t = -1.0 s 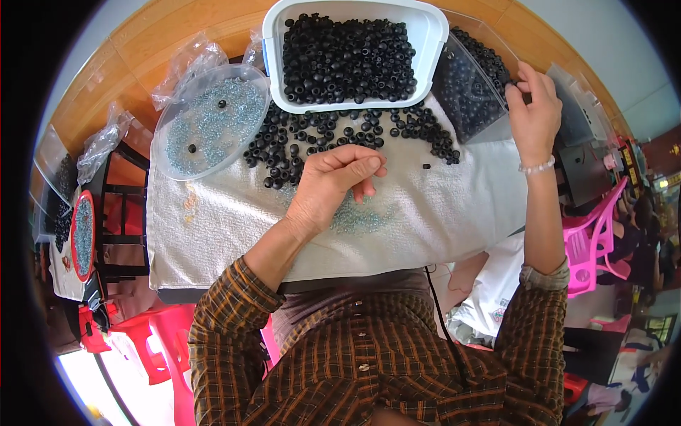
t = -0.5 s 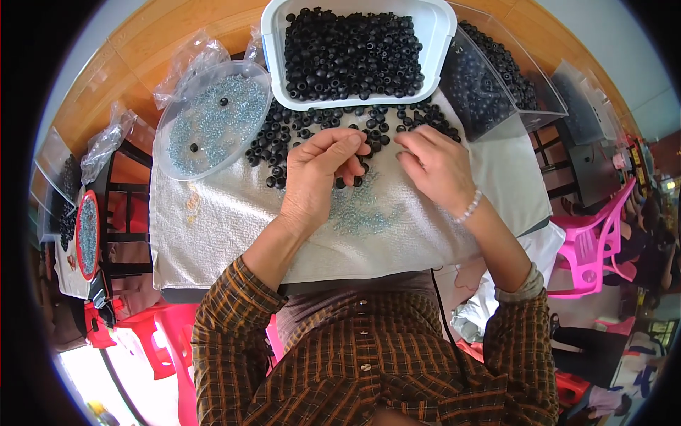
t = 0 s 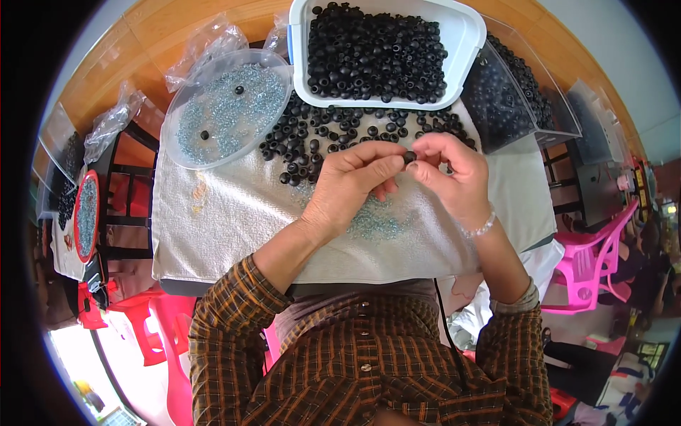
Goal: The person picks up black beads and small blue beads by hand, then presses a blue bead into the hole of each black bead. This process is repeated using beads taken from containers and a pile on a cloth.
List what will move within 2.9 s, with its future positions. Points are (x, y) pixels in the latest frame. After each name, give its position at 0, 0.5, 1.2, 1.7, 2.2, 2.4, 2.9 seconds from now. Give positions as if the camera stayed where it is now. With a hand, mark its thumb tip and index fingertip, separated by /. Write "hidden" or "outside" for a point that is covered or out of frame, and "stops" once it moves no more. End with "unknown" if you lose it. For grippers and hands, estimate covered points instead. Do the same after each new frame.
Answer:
small translucent blue bead: hidden hidden hidden (411, 210) (405, 203) (409, 198) (411, 178)
right hand: (412, 164)/(418, 151) (441, 170)/(446, 163) (423, 212)/(420, 210) (419, 211)/(420, 208) (414, 205)/(409, 194) (412, 205)/(412, 192) (413, 184)/(423, 163)

